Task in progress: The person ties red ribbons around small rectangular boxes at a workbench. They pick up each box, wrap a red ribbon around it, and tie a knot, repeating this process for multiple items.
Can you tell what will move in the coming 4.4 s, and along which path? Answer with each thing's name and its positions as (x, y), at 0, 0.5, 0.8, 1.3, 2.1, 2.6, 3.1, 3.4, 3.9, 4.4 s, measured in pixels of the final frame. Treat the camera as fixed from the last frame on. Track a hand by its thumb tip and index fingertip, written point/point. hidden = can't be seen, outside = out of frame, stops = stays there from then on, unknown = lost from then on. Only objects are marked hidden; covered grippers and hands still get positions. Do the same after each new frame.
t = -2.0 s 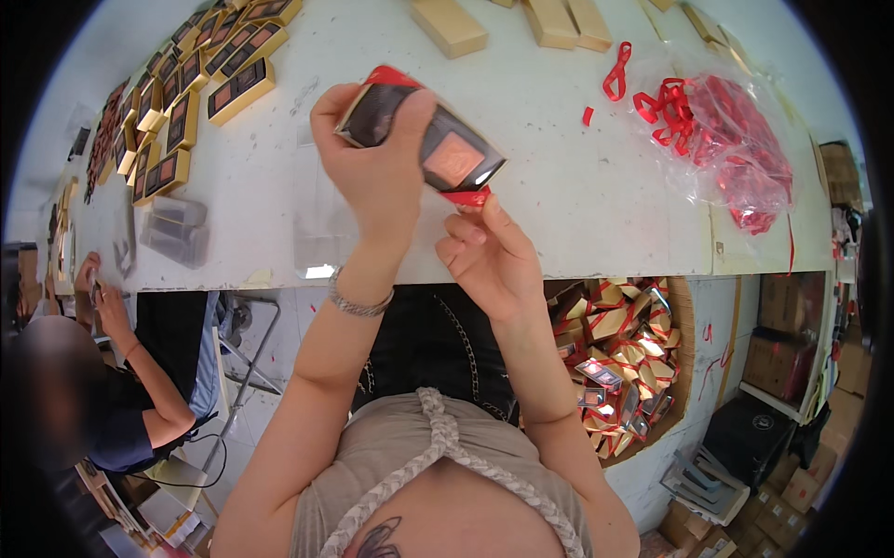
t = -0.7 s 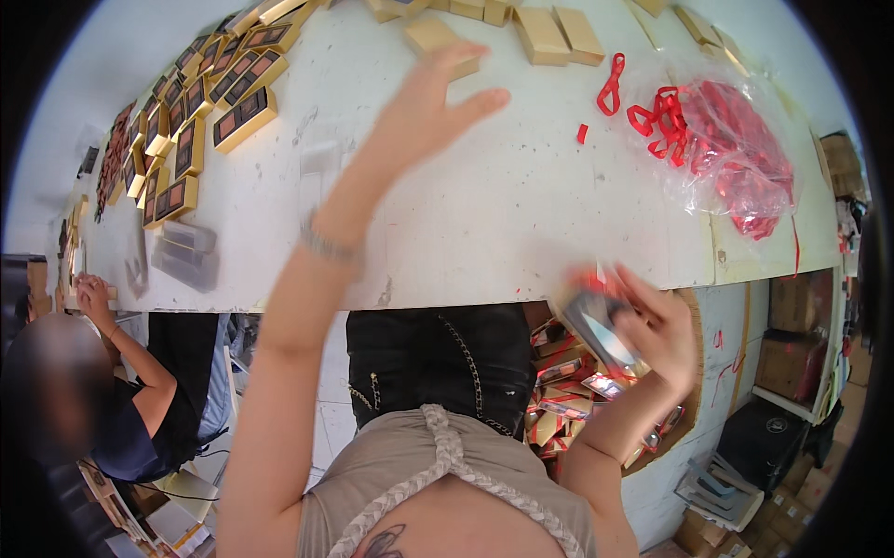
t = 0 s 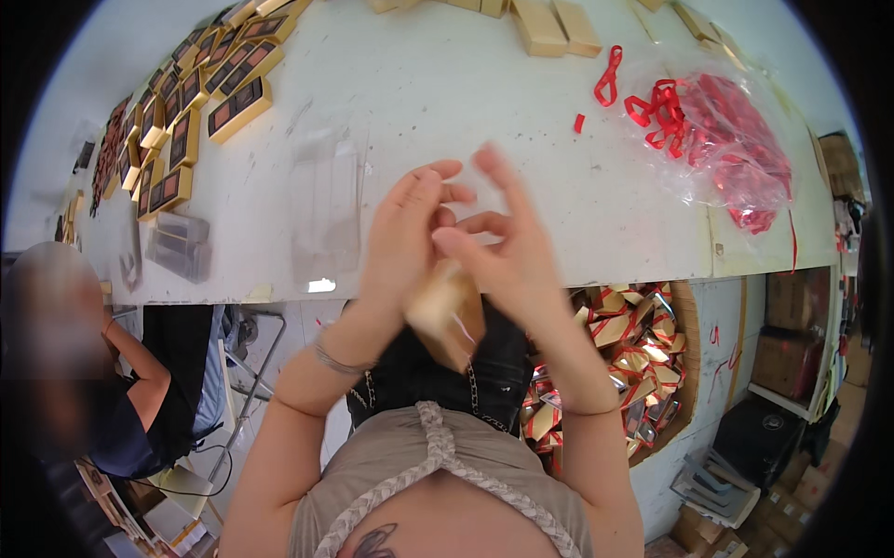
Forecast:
gold box with black front: (447, 314) (419, 345) (418, 312) (418, 300) (428, 278) (429, 208) (438, 211) (386, 215) (352, 162) (369, 178)
red ribbon loop: (608, 77) (608, 77) (608, 77) (608, 77) (608, 77) (547, 119) (468, 187) (403, 193) (383, 165) (397, 182)
left hand: (430, 176)/(455, 169) (349, 266)/(367, 221) (448, 342)/(453, 328) (437, 360)/(444, 348) (425, 252)/(419, 216) (430, 183)/(420, 150) (484, 216)/(435, 141) (405, 150)/(391, 134) (337, 60)/(373, 96) (355, 81)/(403, 89)
right hand: (462, 228)/(503, 150) (588, 278)/(475, 265) (459, 346)/(438, 330) (413, 309)/(428, 276) (458, 301)/(467, 261) (558, 117)/(559, 126) (461, 150)/(468, 107) (562, 164)/(567, 154) (425, 252)/(423, 235) (437, 233)/(432, 211)

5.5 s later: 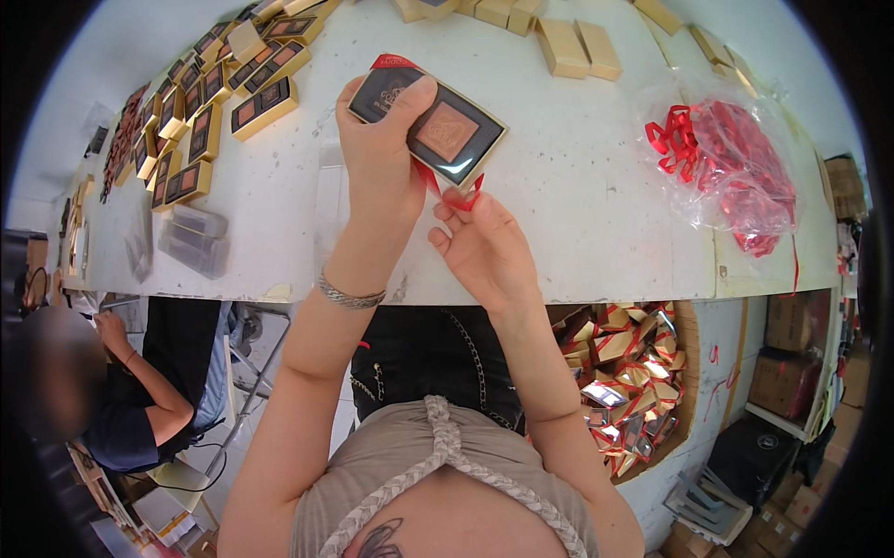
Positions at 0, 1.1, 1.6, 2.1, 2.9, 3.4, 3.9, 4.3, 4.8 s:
gold box with black front: (562, 47) (573, 45) (503, 117) (472, 103) (477, 95) (448, 129) (439, 243) (440, 228) (458, 135)
clear plastic bag of red ribbons: (726, 167) (726, 167) (733, 168) (667, 149) (677, 89) (683, 72) (677, 82) stops
red ribbon loop: hidden hidden hidden hidden hidden (578, 75) (578, 75) (551, 90) (484, 143)
left hand: (427, 84)/(387, 75) (597, 83)/(593, 47) (516, 189)/(525, 153) (535, 167)/(539, 117) (637, 47)/(641, 57) (453, 98)/(479, 85) (456, 210)/(447, 187) (434, 180)/(439, 163) (499, 108)/(449, 67)
right hand: (482, 199)/(463, 196) (654, 346)/(658, 299) (718, 149)/(740, 154) (645, 225)/(629, 199) (624, 188)/(622, 169) (612, 144)/(623, 99) (483, 201)/(475, 179) (570, 94)/(572, 85) (478, 65)/(476, 68)

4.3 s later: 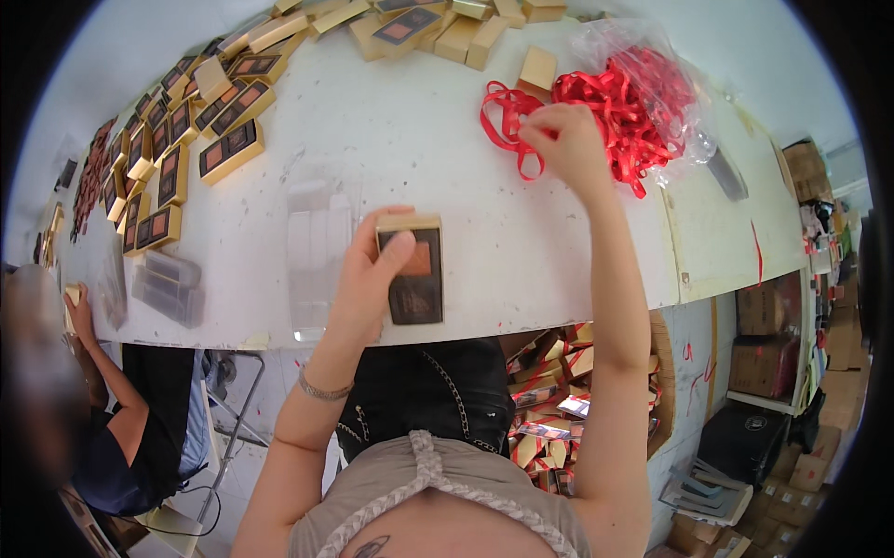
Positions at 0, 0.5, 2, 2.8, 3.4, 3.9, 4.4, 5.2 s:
gold box with black front: (412, 269) (426, 180) (348, 203) (384, 188) (541, 271) hidden hidden hidden
red ribbon loop: (514, 133) (460, 205) (361, 204) (424, 264) (565, 224) hidden hidden hidden
gold box with black front: (405, 28) (405, 28) (405, 28) (405, 28) (405, 28) (373, 139) (446, 233) (381, 243)
red ribbon loop: hidden hidden (512, 171) (512, 171) (512, 171) (512, 171) (495, 204) (407, 214)
left hand: (405, 226)/(408, 207) (466, 155)/(417, 113) (302, 133)/(337, 132) (382, 151)/(369, 152) (491, 143)/(447, 97) (344, 127)/(379, 99) (419, 215)/(412, 158) (407, 197)/(358, 149)
right hand: (530, 129)/(531, 120) (447, 116)/(443, 116) (391, 278)/(392, 241) (442, 253)/(426, 250) (552, 314)/(552, 267) (560, 273)/(562, 246) (499, 191)/(487, 197) (441, 247)/(443, 229)

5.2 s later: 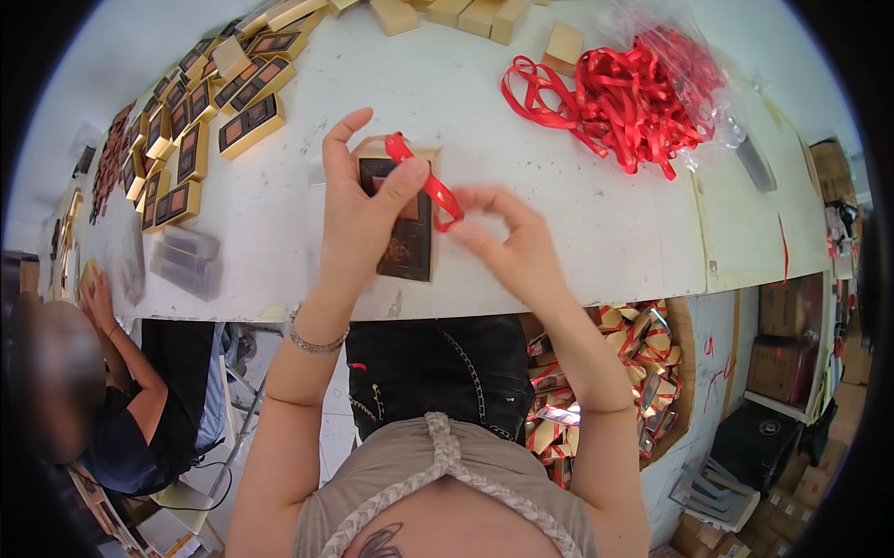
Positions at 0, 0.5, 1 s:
left hand: (426, 164)/(376, 117) (379, 141)/(375, 117) (423, 185)/(401, 126)
right hand: (461, 217)/(464, 199) (463, 257)/(456, 234) (443, 292)/(447, 254)

